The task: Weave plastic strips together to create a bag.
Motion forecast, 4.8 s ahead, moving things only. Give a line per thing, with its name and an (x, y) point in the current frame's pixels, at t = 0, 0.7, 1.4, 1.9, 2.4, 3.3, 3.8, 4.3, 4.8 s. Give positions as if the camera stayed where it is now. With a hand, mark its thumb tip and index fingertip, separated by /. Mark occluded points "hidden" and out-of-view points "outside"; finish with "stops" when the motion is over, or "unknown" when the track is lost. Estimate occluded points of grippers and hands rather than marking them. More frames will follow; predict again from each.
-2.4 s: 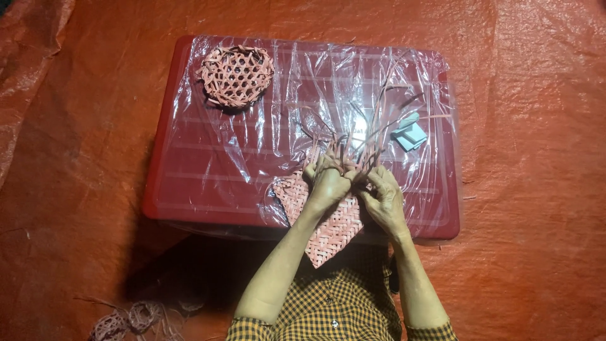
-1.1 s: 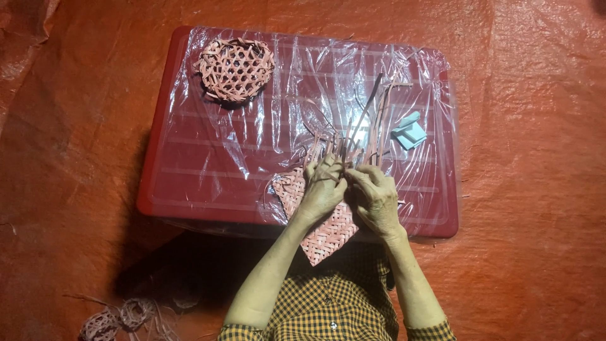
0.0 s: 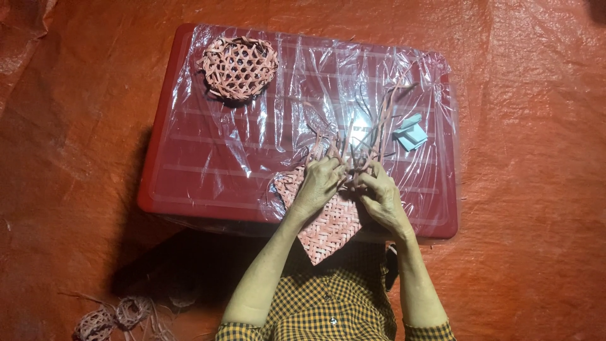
left hand: (340, 169)/(343, 177) (345, 173)/(344, 184) (332, 183)/(352, 183) (338, 186)/(348, 183) (342, 184)/(348, 174) (342, 174)/(342, 175) (343, 179)/(341, 176) (344, 183)/(340, 178) (350, 175)/(340, 177)
right hand: (356, 192)/(353, 188) (349, 198)/(332, 196) (357, 195)/(342, 194) (362, 196)/(364, 164) (351, 186)/(359, 169) (353, 192)/(351, 187) (361, 194)/(350, 188) (361, 183)/(359, 183) (359, 177)/(361, 175)

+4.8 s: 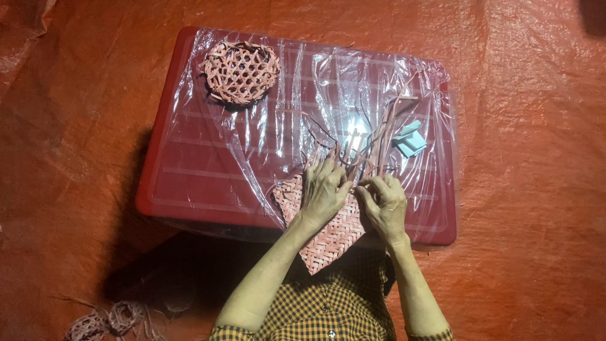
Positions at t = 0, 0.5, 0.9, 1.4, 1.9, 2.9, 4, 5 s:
left hand: (351, 185)/(342, 186) (351, 184)/(343, 185) (348, 180)/(342, 180) (345, 200)/(340, 183) (347, 200)/(340, 188) (362, 192)/(353, 197) (361, 193)/(354, 199) (355, 196)/(356, 198)
right hand: (360, 187)/(362, 185) (360, 189)/(358, 187) (357, 193)/(357, 191) (363, 191)/(361, 190) (361, 193)/(360, 191) (401, 171)/(404, 158) (419, 81)/(426, 65) (411, 166)/(408, 159)

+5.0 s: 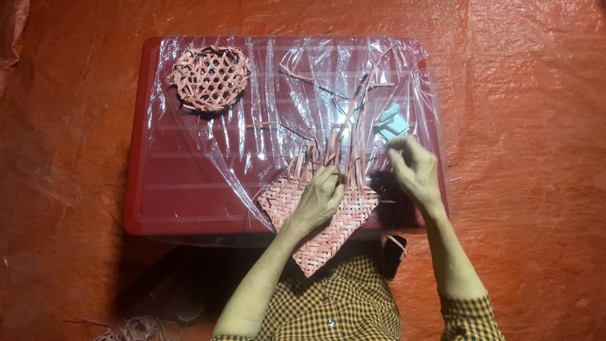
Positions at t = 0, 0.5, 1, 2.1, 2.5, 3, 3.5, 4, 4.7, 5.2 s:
loose pink plastic strip: (322, 87) (322, 87) (322, 87) (322, 87) (322, 87) (322, 87) (322, 87) (322, 87) (403, 82) (360, 154)
left hand: (340, 187)/(341, 190) (339, 184)/(345, 169) (340, 185)/(345, 170) (335, 177)/(342, 167) (344, 187)/(345, 169) (344, 184)/(342, 180) stops
right hand: (388, 152)/(385, 145) (362, 188)/(360, 165) (358, 185)/(352, 169) (355, 192)/(352, 186) (363, 181)/(366, 167) (359, 185)/(363, 166) (361, 184)/(359, 170) (375, 79)/(373, 70) (403, 70)/(409, 69) (353, 173)/(352, 171)

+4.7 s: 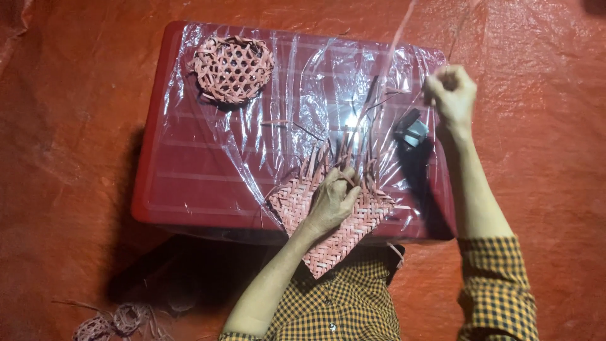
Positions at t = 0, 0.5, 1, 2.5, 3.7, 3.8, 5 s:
loose pink plastic strip: (431, 90) (379, 159) (382, 154) (379, 157) (371, 160) (372, 161) hidden
left hand: (354, 187)/(355, 187) (362, 197)/(357, 187) (356, 206)/(363, 173) (358, 207)/(362, 186) (360, 186)/(355, 187) (359, 188)/(356, 188) (360, 186)/(359, 180)
right hand: (429, 79)/(435, 78) (368, 177)/(366, 175) (371, 183)/(372, 187) (384, 191)/(379, 193) (373, 188)/(368, 193) (369, 187)/(361, 189) (364, 191)/(370, 189)

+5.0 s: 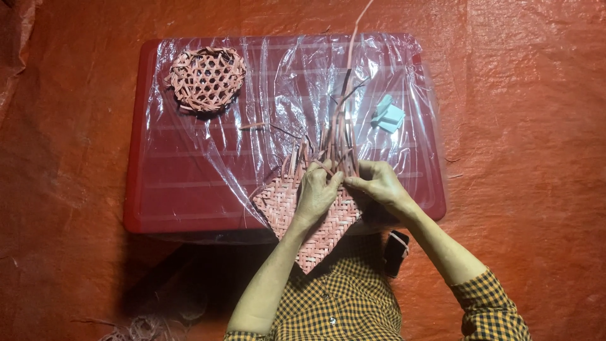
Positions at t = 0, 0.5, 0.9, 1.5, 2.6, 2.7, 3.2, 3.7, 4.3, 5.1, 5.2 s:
left hand: (341, 178)/(340, 172) (336, 184)/(337, 174) (336, 182)/(336, 184) (340, 188)/(338, 182) (334, 178)/(337, 173) (338, 179)/(335, 186) (338, 179)/(333, 189) (336, 177)/(335, 174) (340, 188)/(343, 175) (336, 190)/(340, 171) (334, 189)/(338, 171)
right hand: (339, 181)/(345, 178) (341, 183)/(356, 158) (350, 185)/(350, 174) (379, 173)/(376, 166) (349, 179)/(344, 168) (350, 181)/(345, 173) (356, 188)/(348, 186) (346, 194)/(350, 189) (346, 195)/(348, 189) (341, 171)/(346, 167) (342, 169)/(347, 168)

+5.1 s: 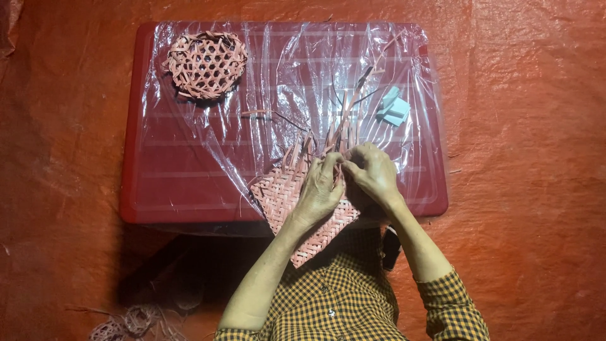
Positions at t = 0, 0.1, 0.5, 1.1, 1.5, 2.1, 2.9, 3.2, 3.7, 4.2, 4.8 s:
left hand: (339, 184)/(344, 165) (338, 184)/(342, 164) (339, 183)/(345, 155) (338, 181)/(340, 143) (343, 178)/(342, 143) (340, 178)/(340, 143) (332, 177)/(336, 139) (339, 182)/(345, 160) (334, 169)/(336, 175) stops
right hand: (344, 164)/(349, 161) (346, 163)/(350, 162) (343, 169)/(346, 166) (343, 168)/(347, 164) (350, 169)/(353, 167) (340, 168)/(346, 161) (344, 172)/(340, 169) (346, 170)/(343, 170) (349, 166)/(348, 168) (350, 170)/(349, 168) (344, 176)/(342, 169)

